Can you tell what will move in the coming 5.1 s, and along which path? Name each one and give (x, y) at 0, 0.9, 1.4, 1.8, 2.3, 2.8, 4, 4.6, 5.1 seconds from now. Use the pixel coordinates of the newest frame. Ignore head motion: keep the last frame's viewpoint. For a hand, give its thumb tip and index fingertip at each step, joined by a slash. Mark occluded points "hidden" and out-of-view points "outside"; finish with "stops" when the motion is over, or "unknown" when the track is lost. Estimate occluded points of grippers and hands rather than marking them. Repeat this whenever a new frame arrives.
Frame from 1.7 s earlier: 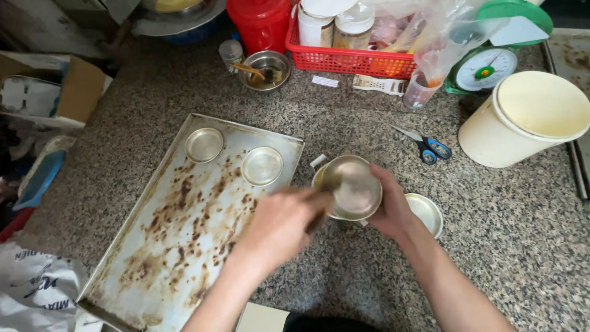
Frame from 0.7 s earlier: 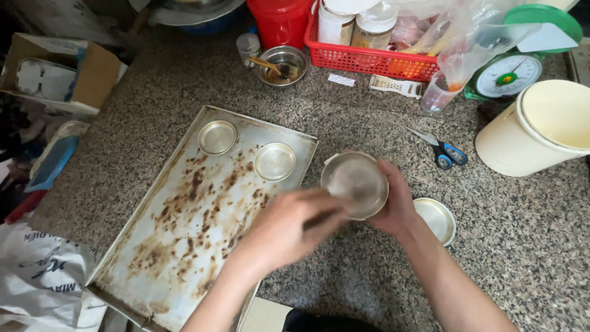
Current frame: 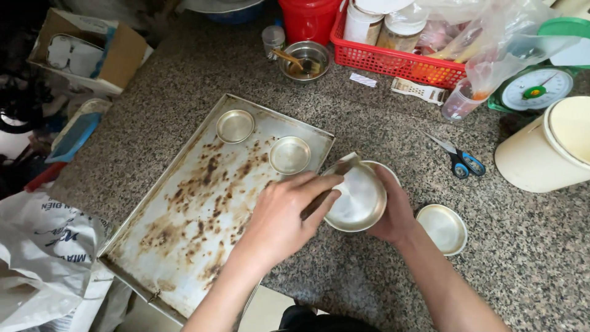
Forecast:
pastry brush with dark wooden handle: (327, 184) (283, 238) (173, 235) (179, 229) (194, 215) (313, 195) (365, 181) (366, 185) (376, 200)
small round metal tin: (352, 196) (313, 218) (261, 193) (242, 175) (240, 171) stops
small round metal tin: (441, 230) (441, 230) (441, 230) (441, 230) (441, 230) (441, 230) (446, 213) (425, 204) (389, 208)
left hand: (333, 197)/(345, 183) (297, 247)/(300, 228) (169, 247)/(176, 234) (172, 239)/(182, 230) (187, 222)/(195, 214) (311, 197)/(316, 193) (376, 182)/(363, 190) (367, 186)/(372, 180) (381, 207)/(388, 201)
right hand: (375, 166)/(347, 170) (325, 181)/(289, 191) (284, 182)/(278, 189) (260, 177)/(261, 176) (275, 184)/(274, 186) (461, 202)/(460, 205) (499, 202)/(458, 192) (465, 183)/(430, 183) (417, 182)/(385, 185)

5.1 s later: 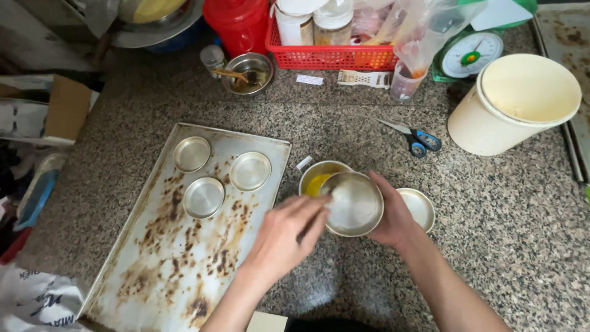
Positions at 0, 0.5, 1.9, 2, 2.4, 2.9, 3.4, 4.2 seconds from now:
pastry brush with dark wooden handle: (319, 207) (337, 222) (311, 234) (326, 217) (321, 243) (315, 229) (317, 178) (319, 188)
small round metal tin: (351, 204) (339, 196) (344, 199) (340, 197) (345, 194) (355, 196) (393, 192) (383, 189)
left hand: (324, 212)/(331, 205) (336, 233)/(349, 224) (323, 238)/(337, 225) (323, 245)/(345, 221) (328, 254)/(340, 243) (327, 235)/(338, 228) (327, 176)/(316, 185) (322, 196)/(327, 189)
right hand: (368, 173)/(340, 182) (360, 169)/(330, 180) (352, 163)/(330, 181) (348, 164)/(334, 181) (353, 161)/(332, 182) (365, 161)/(342, 174) (423, 165)/(391, 170) (409, 161)/(380, 166)

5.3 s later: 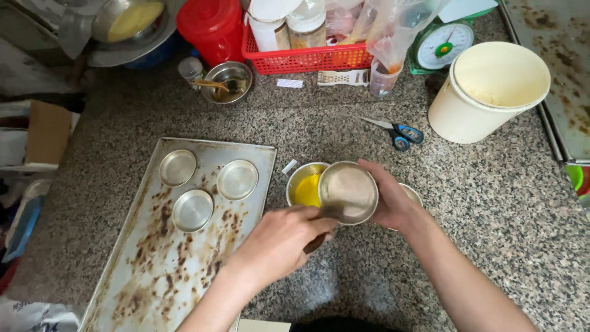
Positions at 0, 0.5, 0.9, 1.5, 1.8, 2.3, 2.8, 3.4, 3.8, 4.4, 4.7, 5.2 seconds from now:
pastry brush with dark wooden handle: (324, 222) (317, 231) (302, 207) (284, 206) (280, 212) (283, 210) (289, 237) (283, 229) (274, 208) (272, 221) (294, 241) (249, 260)
small round metal tin: (348, 193) (338, 197) (329, 196) (313, 193) (308, 196) (306, 199) (310, 200) (308, 198) (305, 196) (308, 201) (309, 205) (286, 223)
left hand: (318, 236)/(336, 226) (311, 240)/(327, 236) (307, 222)/(316, 205) (277, 227)/(293, 215) (274, 226)/(285, 226) (279, 225)/(289, 213) (300, 246)/(309, 235) (295, 238)/(305, 224) (281, 223)/(286, 207) (276, 222)/(290, 217) (305, 251)/(317, 234) (260, 267)/(267, 247)
right hand: (357, 161)/(337, 177) (349, 164)/(326, 181) (346, 167)/(322, 178) (332, 161)/(310, 172) (327, 167)/(304, 175) (326, 167)/(303, 176) (331, 166)/(304, 181) (328, 164)/(301, 168) (331, 164)/(301, 173) (330, 166)/(302, 180) (328, 167)/(302, 183) (301, 184)/(270, 196)

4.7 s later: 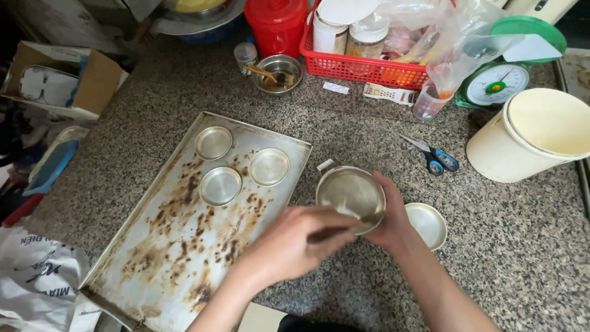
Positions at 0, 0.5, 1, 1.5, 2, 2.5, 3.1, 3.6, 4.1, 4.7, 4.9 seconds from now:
pastry brush with dark wooden handle: (341, 228) (297, 235) (193, 272) (100, 275) (110, 290) (202, 226) (328, 204) (339, 184) (346, 174) (374, 214) (359, 214)
small round metal tin: (351, 200) (328, 212) (230, 224) (200, 224) (173, 211) stops
small round metal tin: (423, 227) (423, 227) (423, 227) (423, 227) (423, 227) (423, 227) (419, 223) (443, 207) (423, 207) (375, 205) (372, 210)
left hand: (350, 240)/(365, 226) (309, 243)/(315, 228) (202, 279)/(213, 262) (97, 289)/(109, 273) (104, 303)/(114, 288) (193, 235)/(203, 228) (329, 206)/(332, 203) (349, 182)/(337, 192) (348, 173)/(352, 169) (367, 235)/(382, 217) (359, 223)/(371, 212)
right hand: (372, 171)/(340, 180) (344, 181)/(309, 186) (246, 192)/(221, 202) (227, 203)/(224, 215) (198, 207)/(211, 199) (334, 183)/(334, 181) (438, 216)/(441, 220) (486, 195)/(447, 188) (455, 194)/(424, 186) (402, 180)/(364, 187) (395, 184)/(358, 195)

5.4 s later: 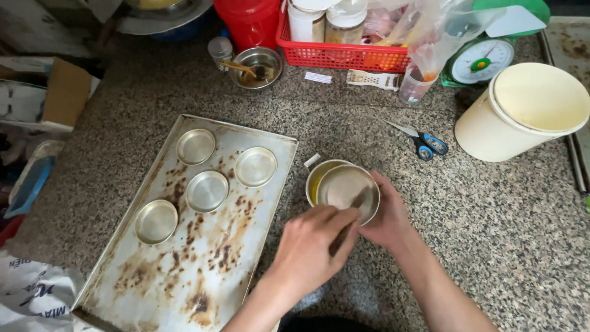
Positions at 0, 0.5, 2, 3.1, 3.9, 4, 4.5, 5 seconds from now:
pastry brush with dark wooden handle: (350, 217) (324, 197) (356, 236) (327, 177) (361, 201) (356, 224) (347, 218) (344, 211)
small round metal tin: (348, 196) (347, 196) (358, 209) (406, 196) (387, 195) (384, 195) (369, 199) (364, 195)
left hand: (353, 226)/(361, 215) (322, 208)/(336, 191) (349, 262)/(373, 242) (337, 176)/(322, 184) (348, 224)/(370, 212) (356, 244)/(365, 232) (327, 230)/(355, 226) (342, 224)/(350, 227)
right hand: (369, 171)/(348, 178) (363, 188)/(350, 177) (369, 173)/(352, 193) (432, 173)/(402, 177) (405, 166)/(375, 172) (399, 168)/(369, 177) (385, 170)/(358, 184) (378, 166)/(354, 181)

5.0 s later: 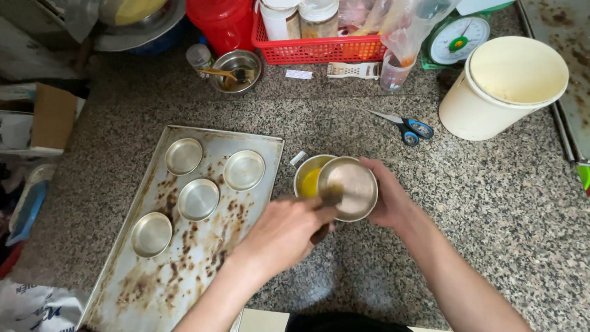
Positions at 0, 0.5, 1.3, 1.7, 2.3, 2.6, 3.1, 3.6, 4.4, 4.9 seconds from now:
pastry brush with dark wooden handle: (325, 207) (319, 202) (300, 190) (314, 224) (312, 217) (322, 230) (289, 201) (301, 210) (303, 191) (327, 198)
small round metal tin: (348, 189) (341, 187) (335, 184) (338, 183) (337, 185) (331, 188) (331, 190) (332, 191) (400, 187) (360, 180)
left hand: (325, 221)/(334, 223) (312, 220)/(330, 214) (299, 212)/(314, 201) (325, 229)/(336, 218) (323, 228)/(335, 215) (327, 246)/(337, 233) (295, 211)/(302, 202) (309, 219)/(320, 207) (310, 202)/(316, 187) (340, 251)/(323, 212)
right hand: (358, 159)/(338, 175) (357, 156)/(332, 170) (347, 153)/(326, 165) (354, 154)/(324, 156) (354, 153)/(321, 156) (348, 159)/(325, 175) (350, 160)/(323, 172) (350, 161)/(319, 167) (431, 169)/(402, 166) (394, 161)/(370, 159)

